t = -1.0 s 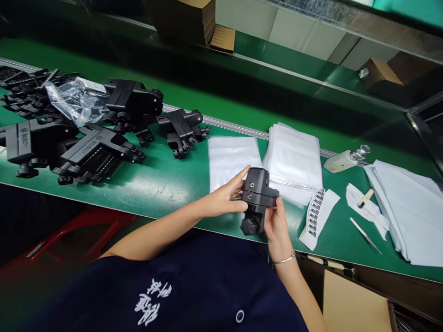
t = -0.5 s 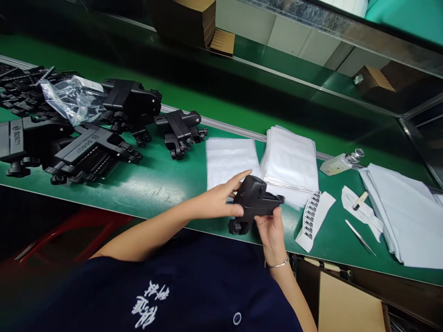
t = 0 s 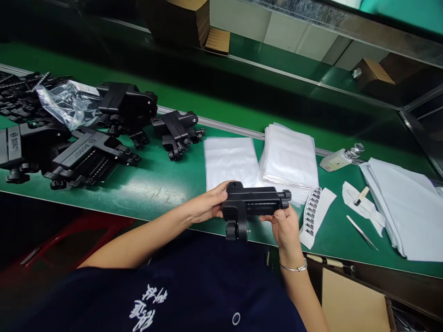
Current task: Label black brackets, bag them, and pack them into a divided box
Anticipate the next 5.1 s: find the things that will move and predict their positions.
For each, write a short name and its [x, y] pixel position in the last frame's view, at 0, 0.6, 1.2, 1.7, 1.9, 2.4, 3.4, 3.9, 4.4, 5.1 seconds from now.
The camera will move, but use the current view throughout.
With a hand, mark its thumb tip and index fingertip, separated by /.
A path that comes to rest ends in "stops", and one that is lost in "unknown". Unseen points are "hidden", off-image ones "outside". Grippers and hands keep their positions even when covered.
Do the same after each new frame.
black plastic bracket: [250, 204] [233, 205] [228, 192] [230, 193] [230, 193] [230, 193] [240, 202] [240, 202] [242, 205] [255, 198]
small black and white label: hidden hidden hidden [314, 232] [317, 233] [344, 238] [243, 206] [242, 205] [244, 207] [254, 205]
left hand: [231, 191]/[240, 182] [234, 180]/[238, 195] [227, 183]/[222, 169] [313, 237]/[317, 225] [318, 234]/[316, 230] [286, 223]/[291, 204] [232, 201]/[242, 192] [232, 200]/[241, 190] [236, 214]/[241, 211] [226, 185]/[232, 178]
right hand: [276, 210]/[270, 202] [234, 222]/[246, 208] [324, 231]/[319, 230] [324, 235]/[320, 233] [327, 239]/[320, 234] [354, 253]/[346, 249] [249, 201]/[249, 207] [249, 202]/[249, 208] [256, 214]/[253, 196] [271, 219]/[262, 213]

